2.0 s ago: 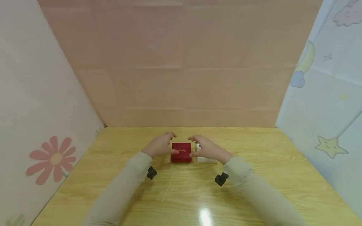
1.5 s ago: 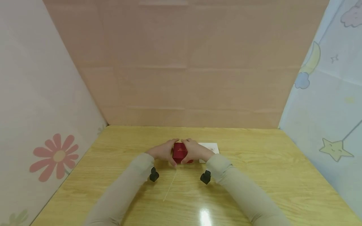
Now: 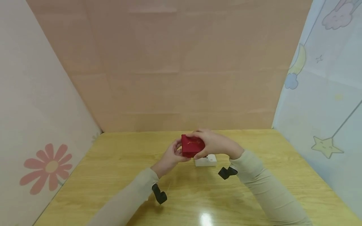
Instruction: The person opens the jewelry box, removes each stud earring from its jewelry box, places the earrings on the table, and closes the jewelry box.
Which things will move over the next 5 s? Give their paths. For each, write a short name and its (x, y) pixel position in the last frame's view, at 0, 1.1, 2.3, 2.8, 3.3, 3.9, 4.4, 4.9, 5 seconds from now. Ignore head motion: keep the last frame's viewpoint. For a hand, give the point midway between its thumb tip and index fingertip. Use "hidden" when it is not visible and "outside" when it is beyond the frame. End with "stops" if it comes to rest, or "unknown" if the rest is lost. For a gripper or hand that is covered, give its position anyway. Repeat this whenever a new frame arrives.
red jewelry box base with black insert: (190, 156) (194, 159) (194, 148) (194, 148) (193, 148) (187, 156) (179, 166) stops
red jewelry box lid: (192, 145) (195, 148) (229, 149) (227, 152) stops
small silver stud earring: hidden hidden (197, 146) (197, 147) (196, 147) (190, 155) (182, 165) stops
small silver stud earring: hidden hidden (190, 146) (189, 147) (188, 146) (182, 155) (175, 163) stops
left hand: (191, 149) (194, 152) (190, 151) (190, 151) (189, 151) (183, 158) (176, 167) stops
right hand: (193, 149) (192, 155) (226, 149) (224, 154) (223, 146) (224, 146) stops

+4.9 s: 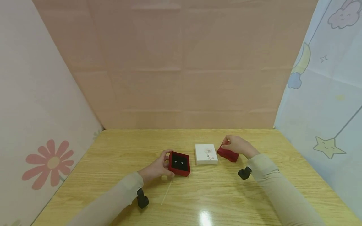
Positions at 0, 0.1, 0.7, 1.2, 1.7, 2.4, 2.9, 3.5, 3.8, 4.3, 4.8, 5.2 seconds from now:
right hand: (227, 148) (227, 148) (227, 148) (225, 149) (204, 144) (181, 167) stops

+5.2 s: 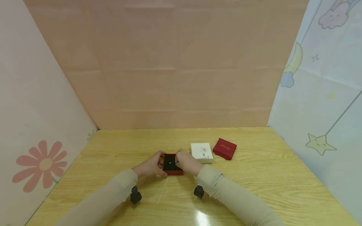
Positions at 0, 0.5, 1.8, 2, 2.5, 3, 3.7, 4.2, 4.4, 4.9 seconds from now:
small silver stud earring: hidden hidden (188, 153) (189, 159) (189, 171) (188, 176) stops
right hand: (179, 166) (180, 165) (191, 156) (192, 161) (193, 173) (191, 179) (189, 171) (173, 162) (172, 163) (171, 166)

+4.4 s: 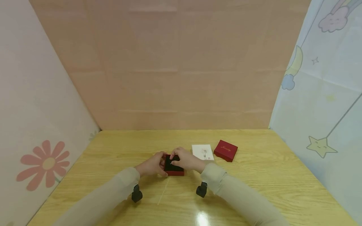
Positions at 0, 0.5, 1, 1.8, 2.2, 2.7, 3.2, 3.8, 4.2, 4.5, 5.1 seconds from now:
small silver stud earring: (171, 163) (171, 164) (171, 164) (169, 161) (174, 152) (188, 155) (192, 176) (192, 178) stops
right hand: (173, 164) (172, 167) (172, 168) (172, 164) (176, 154) (191, 159) (196, 178) (195, 181) (195, 181) (195, 180) (197, 174)

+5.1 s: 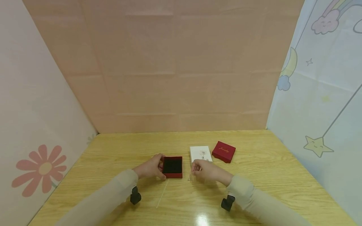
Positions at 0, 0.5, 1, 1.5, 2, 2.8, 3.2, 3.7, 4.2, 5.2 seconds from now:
red jewelry box base with black insert: (173, 167) (172, 167) (179, 152) (181, 149) (181, 150) (184, 150) (183, 150) (184, 150) (184, 157) (184, 159)
red jewelry box lid: (223, 152) (223, 152) (223, 152) (223, 152) (223, 152) (220, 151) (219, 139) (192, 132) (183, 143) (184, 148)
left hand: (169, 171) (168, 169) (174, 153) (176, 150) (176, 151) (179, 152) stops
right hand: (196, 175) (200, 170) (202, 173) (202, 174) (202, 167) (222, 153) (220, 138) (191, 133) (181, 145) (182, 150)

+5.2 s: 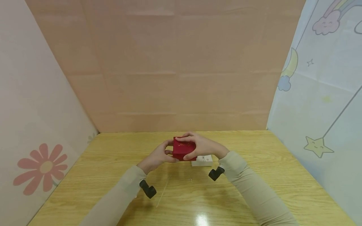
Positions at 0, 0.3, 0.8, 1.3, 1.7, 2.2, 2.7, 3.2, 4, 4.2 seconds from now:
red jewelry box base with black insert: (184, 159) (184, 159) (180, 157) (174, 163) (172, 169) (175, 169) stops
red jewelry box lid: (184, 148) (184, 147) (181, 146) (174, 153) (172, 159) (174, 162) stops
white jewelry box with flower print: (203, 158) (203, 158) (203, 158) (203, 158) (203, 158) (203, 158) (203, 158) (202, 158) (200, 149) (198, 145)
left hand: (181, 151) (180, 149) (177, 147) (170, 155) (168, 161) (168, 159) (191, 145) (200, 155) (198, 152) (198, 147)
right hand: (182, 150) (182, 150) (180, 148) (172, 154) (171, 161) (173, 156) (202, 141) (206, 156) (205, 150) (203, 147)

